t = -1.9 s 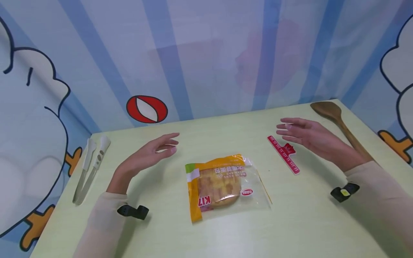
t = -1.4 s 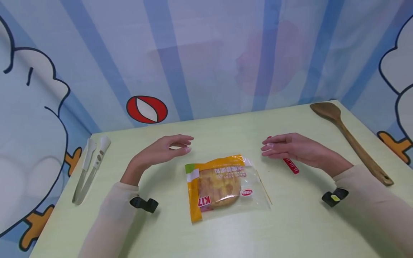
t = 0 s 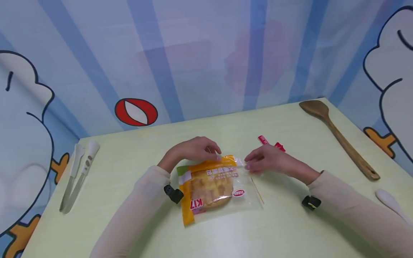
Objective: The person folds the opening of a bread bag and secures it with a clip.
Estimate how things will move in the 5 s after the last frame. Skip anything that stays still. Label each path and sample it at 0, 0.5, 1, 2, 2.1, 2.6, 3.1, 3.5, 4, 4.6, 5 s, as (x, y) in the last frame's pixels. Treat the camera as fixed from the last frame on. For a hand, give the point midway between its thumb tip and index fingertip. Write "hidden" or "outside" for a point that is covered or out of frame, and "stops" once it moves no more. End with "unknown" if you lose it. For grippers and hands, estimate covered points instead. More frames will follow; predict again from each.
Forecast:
left hand: (219, 155) (222, 158) (224, 157) (222, 156) (222, 156) (223, 155) (225, 158) stops
right hand: (242, 162) (242, 165) (241, 166) (241, 166) (241, 166) (240, 163) (238, 168) (237, 170) (238, 170) (239, 171) (233, 166)

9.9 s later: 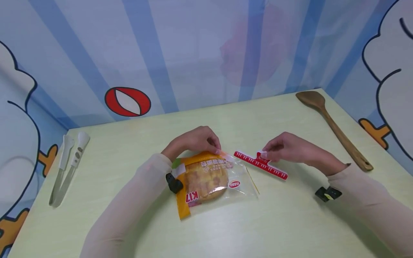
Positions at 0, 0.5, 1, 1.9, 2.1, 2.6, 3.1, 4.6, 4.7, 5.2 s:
red bag clip: (261, 164) (264, 166) (263, 166) (250, 164) (249, 164) (249, 164) (249, 164) (243, 162) (242, 161) (238, 159)
left hand: (218, 151) (218, 151) (219, 150) (219, 151) (219, 151) (219, 151) (210, 151) (205, 160) stops
right hand: (257, 154) (259, 154) (259, 155) (247, 154) (246, 154) (246, 153) (246, 153) (242, 151) (241, 151) (238, 148)

